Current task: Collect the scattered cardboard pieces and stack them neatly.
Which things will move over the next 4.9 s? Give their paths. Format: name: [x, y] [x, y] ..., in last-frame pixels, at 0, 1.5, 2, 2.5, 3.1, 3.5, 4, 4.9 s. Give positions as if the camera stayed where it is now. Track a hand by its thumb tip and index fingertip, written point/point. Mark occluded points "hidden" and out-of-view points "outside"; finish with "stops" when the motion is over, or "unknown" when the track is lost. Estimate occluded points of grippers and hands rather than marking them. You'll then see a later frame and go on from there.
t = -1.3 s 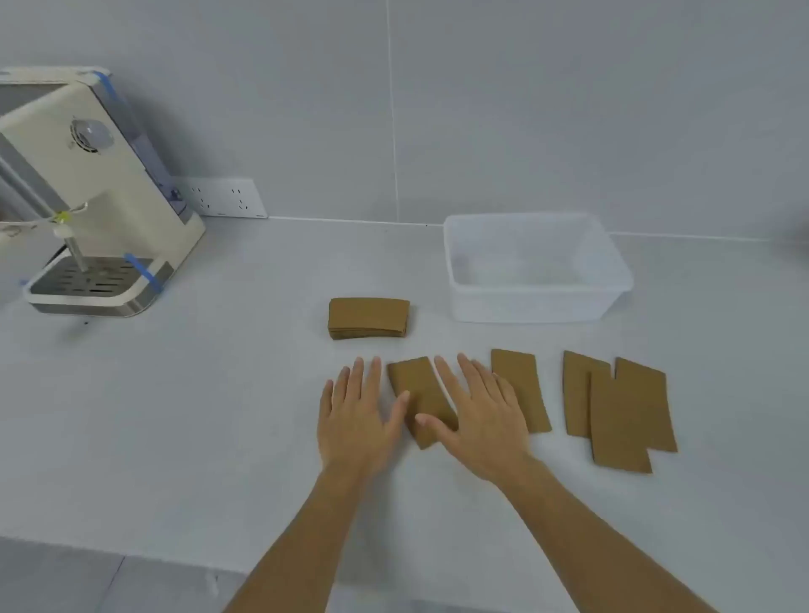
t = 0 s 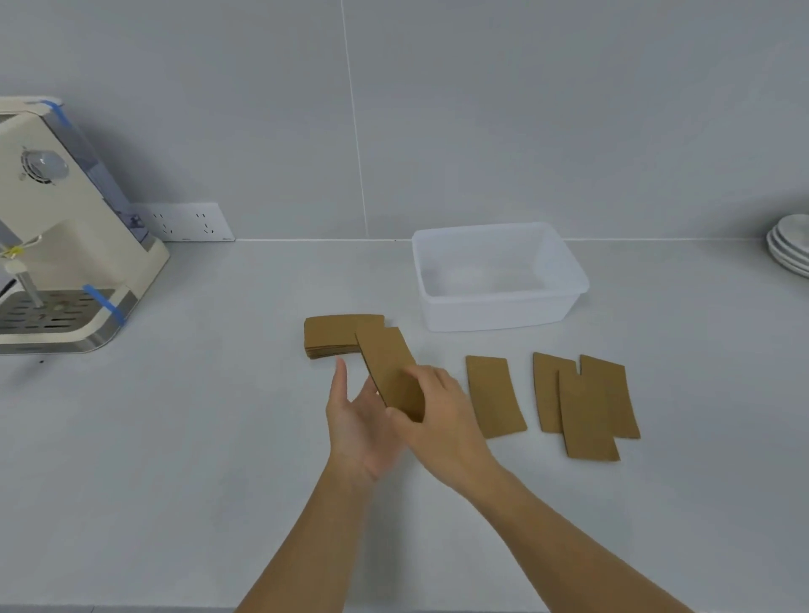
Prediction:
brown cardboard piece: [389, 369] [422, 381] [420, 381] hidden hidden hidden hidden hidden
brown cardboard piece: [496, 396] [496, 396] [468, 360] [432, 364] [480, 391] [505, 399] [512, 404] hidden
brown cardboard piece: [587, 415] [587, 415] [587, 415] [587, 415] [587, 415] [587, 415] [587, 415] [492, 376]
left hand: [350, 355]/[407, 357] [393, 342]/[426, 340] [398, 334]/[434, 343] [423, 334]/[452, 338] [476, 346]/[499, 358] [503, 354]/[518, 364] [508, 357]/[522, 367] [493, 347]/[510, 354]
right hand: [390, 403]/[401, 359] [473, 395]/[502, 357] [459, 371]/[470, 348] [424, 386]/[433, 365] [476, 383]/[484, 375] [559, 397]/[599, 380] [568, 418]/[597, 402] [483, 399]/[490, 373]

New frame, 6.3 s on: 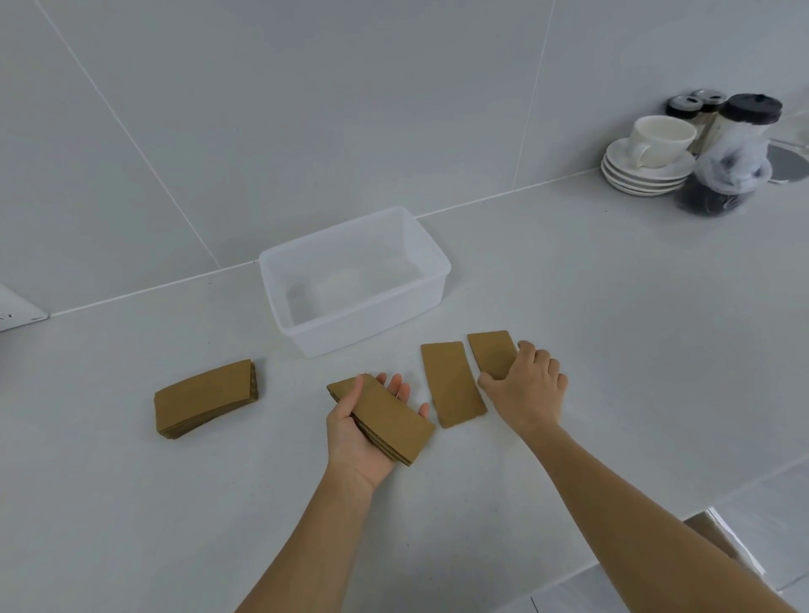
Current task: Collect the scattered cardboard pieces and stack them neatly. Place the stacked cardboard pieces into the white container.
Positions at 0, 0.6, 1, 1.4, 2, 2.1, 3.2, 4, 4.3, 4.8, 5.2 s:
brown cardboard piece: [494, 355] [371, 385] [329, 417] [338, 428] [356, 424] [355, 425] hidden hidden hidden hidden hidden
brown cardboard piece: [453, 383] [453, 383] [453, 383] [453, 383] [453, 383] [453, 383] [317, 413] [293, 472] [298, 490] [318, 486] [312, 444]
left hand: [372, 374]/[393, 372] [341, 369]/[380, 365] [318, 389]/[346, 378] [330, 392]/[348, 382] [338, 387]/[358, 379] [336, 386]/[358, 379] [299, 388]/[340, 379] [313, 429]/[331, 410] [326, 451]/[347, 433] [322, 447]/[358, 431] [294, 455]/[306, 414]
right hand: [485, 370]/[521, 347] [369, 406]/[388, 370] [328, 437]/[344, 404] [339, 418]/[355, 398] [420, 390]/[469, 350] [423, 392]/[468, 352] [328, 429]/[339, 381] [321, 421]/[315, 410] [309, 426]/[302, 394] [323, 430]/[318, 411] [329, 389]/[333, 369]

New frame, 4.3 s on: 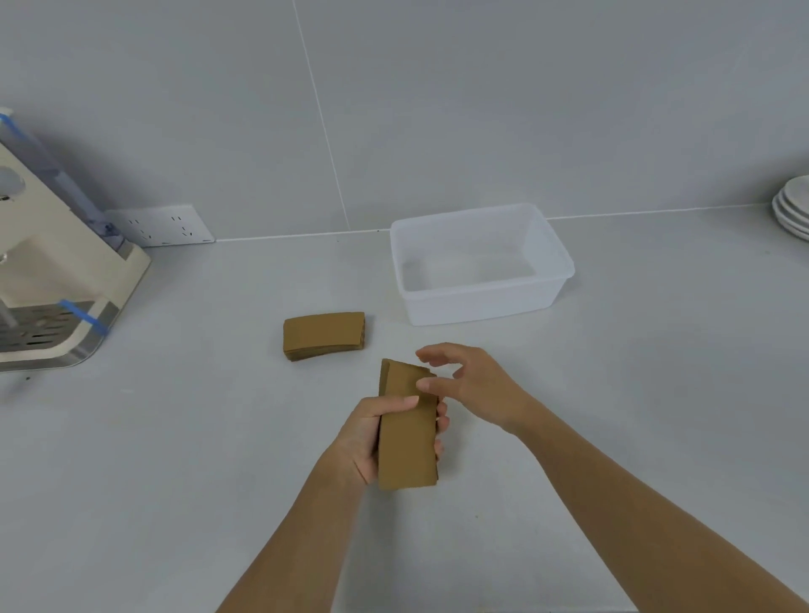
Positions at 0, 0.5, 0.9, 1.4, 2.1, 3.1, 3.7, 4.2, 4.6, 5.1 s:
stack of brown cardboard sleeves: [324, 335] [324, 335] [324, 335] [324, 335] [324, 335] [324, 335] [318, 329] [316, 335] [316, 343] [304, 340]
brown cardboard piece: [408, 426] [433, 427] [442, 390] [434, 389] [366, 363] [290, 301] hidden hidden hidden hidden
left hand: [428, 404]/[445, 397] [430, 399]/[456, 398] [408, 396]/[416, 369] [395, 404]/[386, 379] [335, 375]/[315, 354] [288, 301]/[287, 306] [297, 314]/[283, 328] [310, 340]/[306, 333] [309, 365]/[289, 333] [271, 329]/[285, 316]
right hand: [414, 380]/[411, 352] [427, 387]/[426, 369] [439, 352]/[447, 336] [441, 355]/[445, 344] [397, 341]/[402, 340] [348, 307]/[360, 321] [340, 310]/[366, 329] [333, 331]/[342, 334] [337, 359]/[341, 328] [332, 321]/[337, 320]

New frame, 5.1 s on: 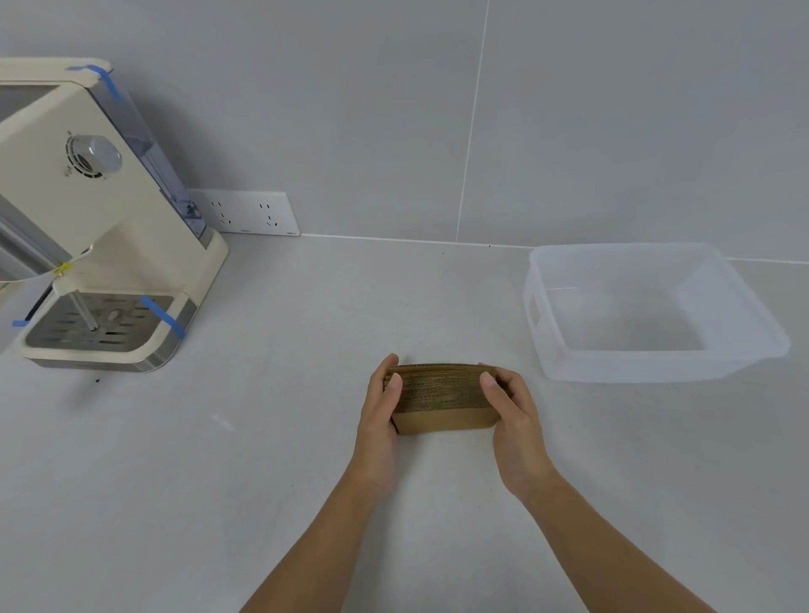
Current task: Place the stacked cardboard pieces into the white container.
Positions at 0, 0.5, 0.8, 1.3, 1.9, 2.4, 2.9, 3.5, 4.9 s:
stack of brown cardboard sleeves: [442, 397] [445, 399] [447, 405] [447, 404] [450, 408] [445, 407] [449, 406] [449, 406] [671, 254]
left hand: [403, 377]/[406, 353] [399, 366]/[418, 354] [405, 374]/[429, 365] [403, 375]/[426, 369] [408, 380]/[430, 387] [432, 447]/[417, 381] [421, 433]/[414, 393] [419, 430]/[413, 390] [627, 254]/[604, 247]
right hand: [479, 376]/[473, 368] [479, 366]/[469, 379] [483, 375]/[472, 378] [481, 374]/[470, 375] [479, 379]/[476, 377] [481, 378]/[476, 382] [484, 413]/[483, 366] [485, 428]/[483, 385] [711, 252]/[713, 240]

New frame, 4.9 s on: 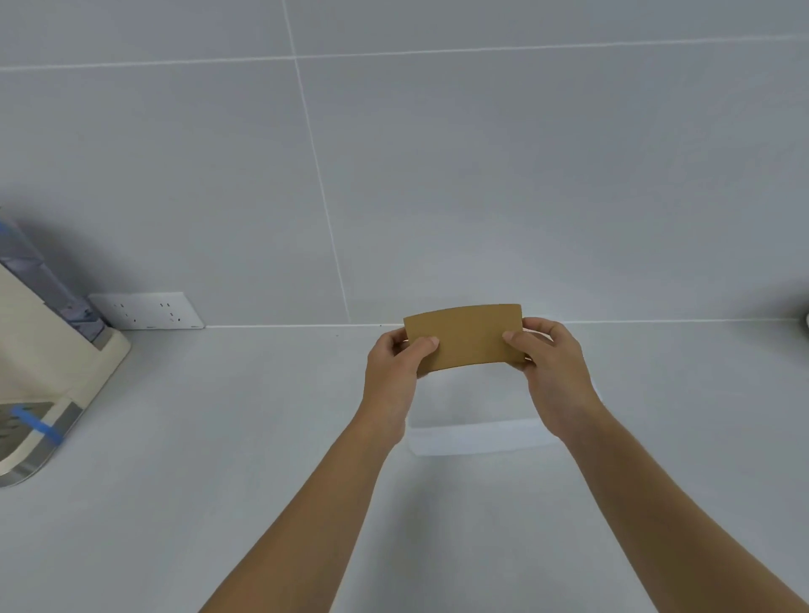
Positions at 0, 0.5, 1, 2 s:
stack of brown cardboard sleeves: [464, 337] [471, 352] [467, 361] [470, 365]
left hand: [434, 338]/[426, 331] [448, 344]/[440, 351] [444, 351]/[433, 358] [449, 338]/[427, 354]
right hand: [503, 332]/[512, 319] [501, 350]/[508, 349] [494, 354]/[501, 362] [493, 349]/[500, 354]

